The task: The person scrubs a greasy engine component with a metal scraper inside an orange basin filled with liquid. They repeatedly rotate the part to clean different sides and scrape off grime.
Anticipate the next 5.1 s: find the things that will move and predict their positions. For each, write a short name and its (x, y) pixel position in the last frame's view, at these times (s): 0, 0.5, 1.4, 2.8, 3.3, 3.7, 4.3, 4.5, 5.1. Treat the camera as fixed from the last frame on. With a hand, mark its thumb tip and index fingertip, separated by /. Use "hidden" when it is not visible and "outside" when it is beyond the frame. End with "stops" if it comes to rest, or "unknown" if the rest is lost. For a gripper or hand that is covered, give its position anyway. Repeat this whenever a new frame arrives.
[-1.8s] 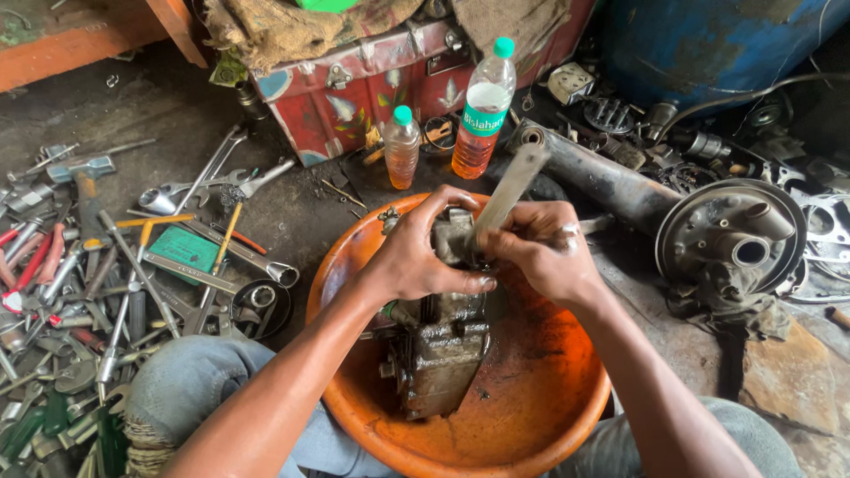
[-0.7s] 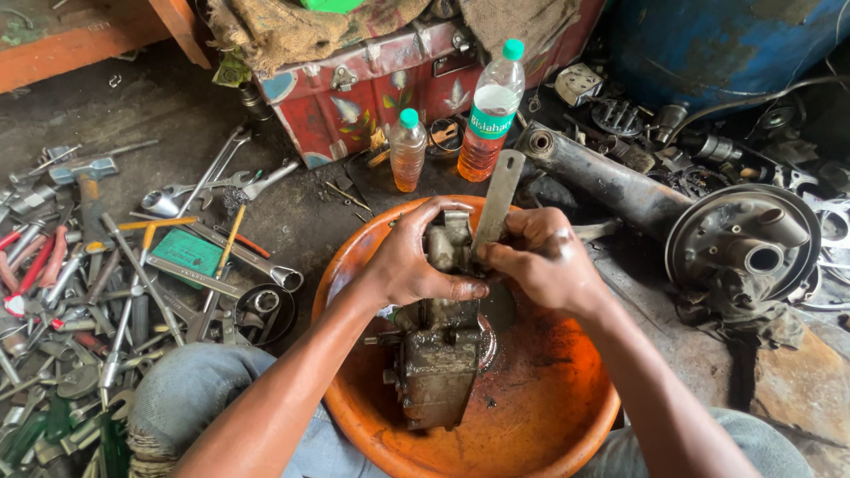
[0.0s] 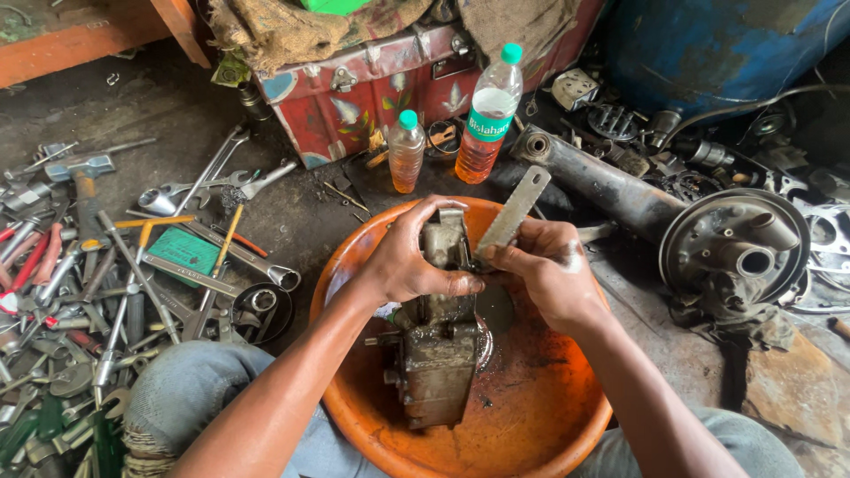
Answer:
greasy metal engine casing: (437, 321) (438, 321) (438, 312) (440, 310) (447, 311) (450, 306) (454, 313) stops
flat metal scraper: (511, 215) (498, 215) (502, 294) (511, 262) (499, 247) (516, 237) (516, 235) (513, 237) (508, 238)
left hand: (473, 288)/(472, 215) (466, 289)/(452, 200) (450, 233)/(447, 206) (457, 229)/(453, 207) (465, 228)/(454, 207) (471, 228)/(439, 198) (486, 224)/(436, 202) stops
right hand: (489, 249)/(477, 241) (481, 257)/(474, 250) (475, 293)/(471, 287) (483, 282)/(474, 277) (474, 272)/(480, 266) (496, 272)/(498, 261) (503, 275)/(500, 264) stops

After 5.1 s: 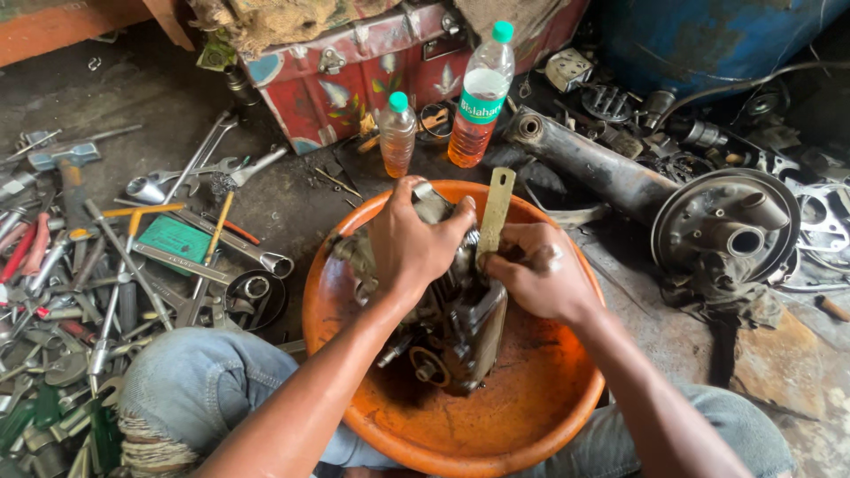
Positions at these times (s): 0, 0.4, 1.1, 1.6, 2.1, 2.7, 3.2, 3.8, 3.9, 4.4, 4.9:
greasy metal engine casing: (444, 295) (443, 293) (454, 301) (432, 300) (414, 304) (416, 300) (415, 299) (420, 300) (423, 299) (416, 299) (414, 298)
flat metal scraper: (494, 216) (502, 211) (515, 215) (510, 213) hidden hidden hidden hidden hidden hidden hidden
small grimy scrub brush: hidden hidden hidden hidden hidden hidden hidden (444, 241) (440, 220) (440, 243) (457, 223)
left hand: (473, 202)/(422, 181) (471, 205)/(419, 182) (494, 207)/(440, 186) (445, 217)/(426, 197) (420, 224)/(408, 198) (427, 212)/(411, 192) (430, 214)/(414, 194) (426, 197)/(426, 195) (430, 201)/(430, 199) (437, 200)/(443, 191) (441, 199)/(449, 196)
right hand: (494, 257)/(487, 243) (494, 257)/(491, 245) (510, 262)/(513, 253) (503, 248)/(505, 247) (488, 288)/(488, 280) (459, 305)/(456, 272) (468, 282)/(459, 278) (476, 251)/(447, 230) (468, 229)/(437, 203) (482, 247)/(439, 230) (486, 234)/(452, 211)

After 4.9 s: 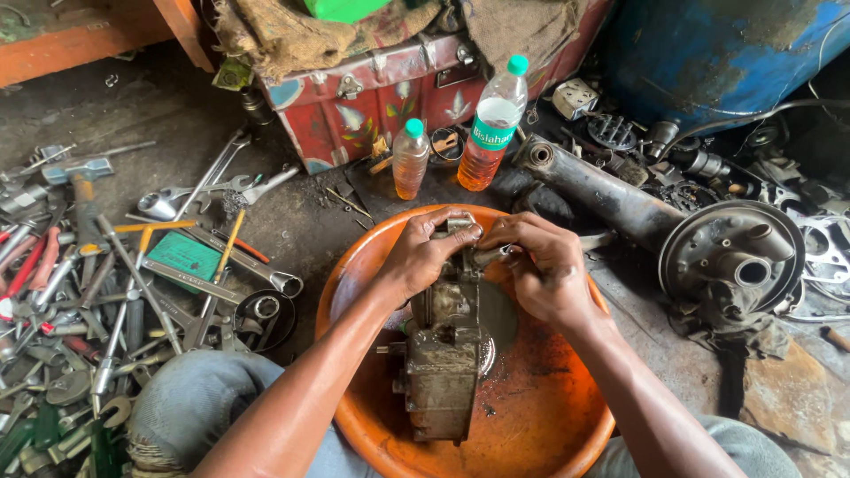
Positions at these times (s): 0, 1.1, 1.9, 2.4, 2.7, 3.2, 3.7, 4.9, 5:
greasy metal engine casing: (444, 327) (444, 327) (448, 327) (447, 328) (447, 329) (452, 330) (465, 332) (456, 317) (457, 317)
small grimy scrub brush: (493, 255) (513, 232) (503, 241) (496, 246) (500, 234) (494, 302) (502, 263) stops
left hand: (475, 230)/(479, 226) (467, 220)/(478, 231) (468, 206)/(464, 242) (463, 204)/(458, 244) (464, 209)/(456, 241) (477, 236)/(477, 236) (471, 233)/(452, 237) (465, 217)/(446, 228) (466, 216)/(451, 229)
right hand: (520, 267)/(489, 244) (524, 237)/(508, 222) (497, 250)/(492, 229) (501, 257)/(493, 231) (505, 245)/(504, 217) (489, 306)/(500, 302) (501, 267)/(507, 252) (487, 265)/(490, 252) (488, 270)/(492, 260)

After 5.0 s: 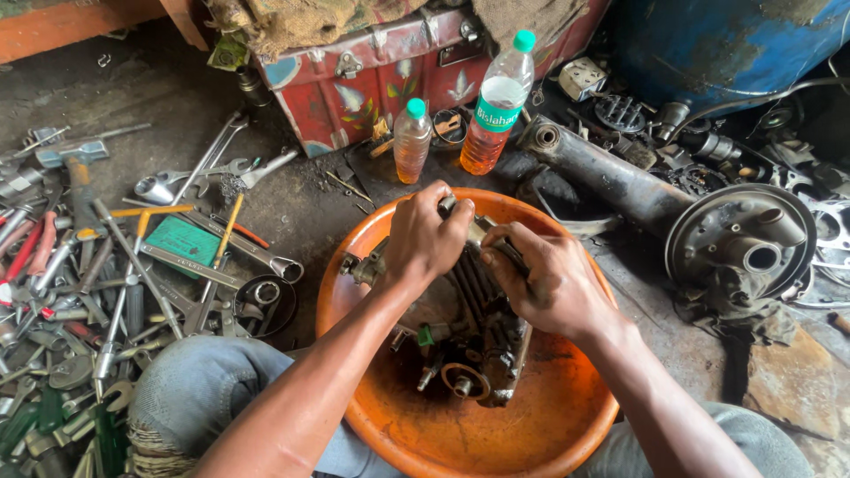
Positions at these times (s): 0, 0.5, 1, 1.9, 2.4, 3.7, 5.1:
greasy metal engine casing: (458, 303) (456, 303) (462, 304) (461, 301) (438, 308) (451, 307) (460, 307)
small grimy scrub brush: (502, 247) (524, 230) (514, 231) (545, 248) (527, 245) (489, 244) (506, 237)
left hand: (466, 199)/(451, 213) (481, 207)/(459, 202) (481, 206)/(462, 205) (472, 212)/(458, 217) (438, 255)/(459, 190) (477, 208)/(475, 191) (485, 204)/(477, 195)
right hand: (490, 256)/(494, 245) (505, 229)/(509, 222) (501, 225)/(508, 213) (531, 244)/(526, 234) (509, 240)/(507, 231) (475, 243)/(484, 225) (493, 234)/(503, 221)

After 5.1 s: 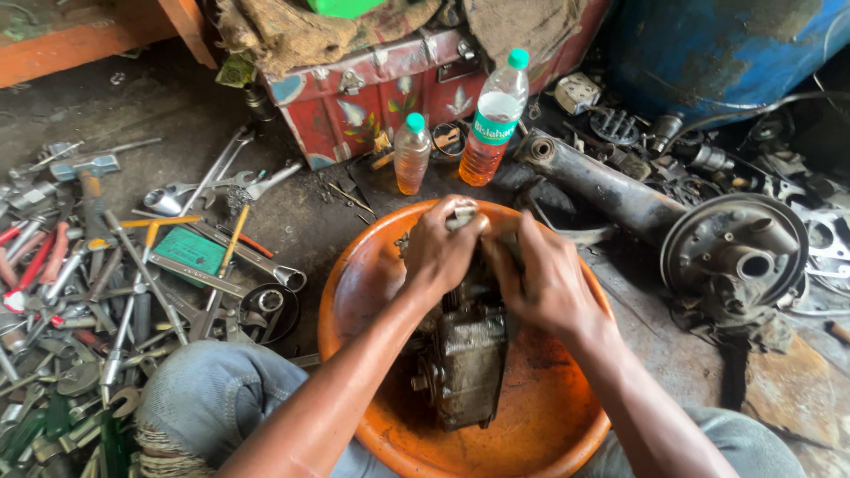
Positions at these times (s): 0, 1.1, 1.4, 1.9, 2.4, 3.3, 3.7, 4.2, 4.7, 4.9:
greasy metal engine casing: (462, 316) (458, 314) (450, 323) (452, 325) (446, 324) (466, 337) (462, 335) stops
small grimy scrub brush: (505, 247) (542, 230) (533, 240) (517, 257) (530, 254) (522, 261) (500, 267) (500, 264) stops
left hand: (485, 216)/(478, 207) (482, 219)/(478, 218) (491, 274)/(486, 210) (471, 281)/(480, 220) (461, 273)/(471, 202) (489, 299)/(452, 254) (480, 297)/(481, 250) (495, 296)/(489, 238) (513, 302)/(503, 245) (510, 302)/(494, 242)
right hand: (492, 245)/(502, 232) (528, 224)/(527, 223) (498, 295)/(506, 275) (507, 266)/(509, 254) (509, 260)/(518, 233) (505, 259)/(517, 252) (511, 241)/(519, 240) (509, 233)/(517, 236) (517, 230)/(521, 233) (515, 229)/(527, 234)

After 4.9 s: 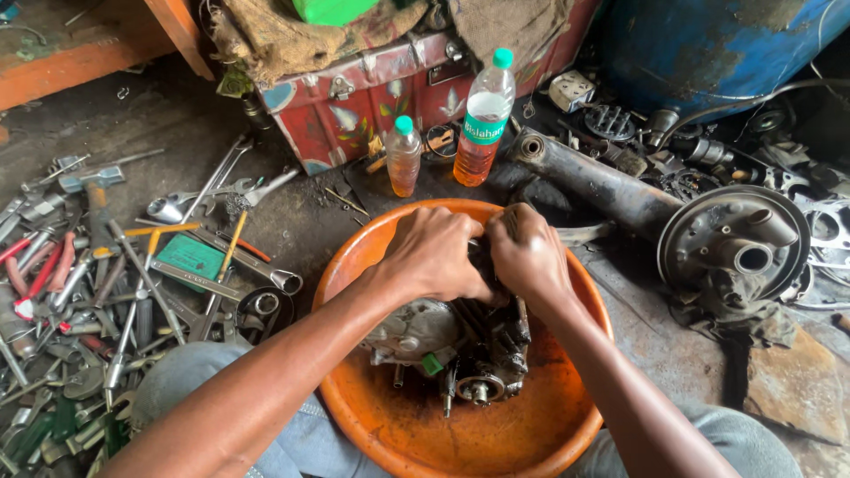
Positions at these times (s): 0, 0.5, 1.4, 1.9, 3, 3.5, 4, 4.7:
greasy metal engine casing: (446, 324) (442, 329) (443, 328) (442, 327) (451, 333) (453, 332) (440, 345) (442, 332)
small grimy scrub brush: (485, 256) (482, 257) (487, 267) (485, 269) (491, 272) (507, 267) (490, 268) (457, 270)
left hand: (491, 296)/(475, 238) (489, 302)/(469, 245) (463, 278)/(462, 249) (468, 280)/(467, 245) (486, 301)/(467, 248) (469, 320)/(469, 251) (465, 293)/(439, 275) (444, 208)/(443, 245)
right hand: (494, 224)/(507, 229) (491, 226)/(502, 228) (496, 244)/(507, 245) (492, 241)/(509, 245) (499, 247)/(513, 251) (501, 249)/(499, 247) (486, 293)/(496, 281) (446, 283)/(451, 264)

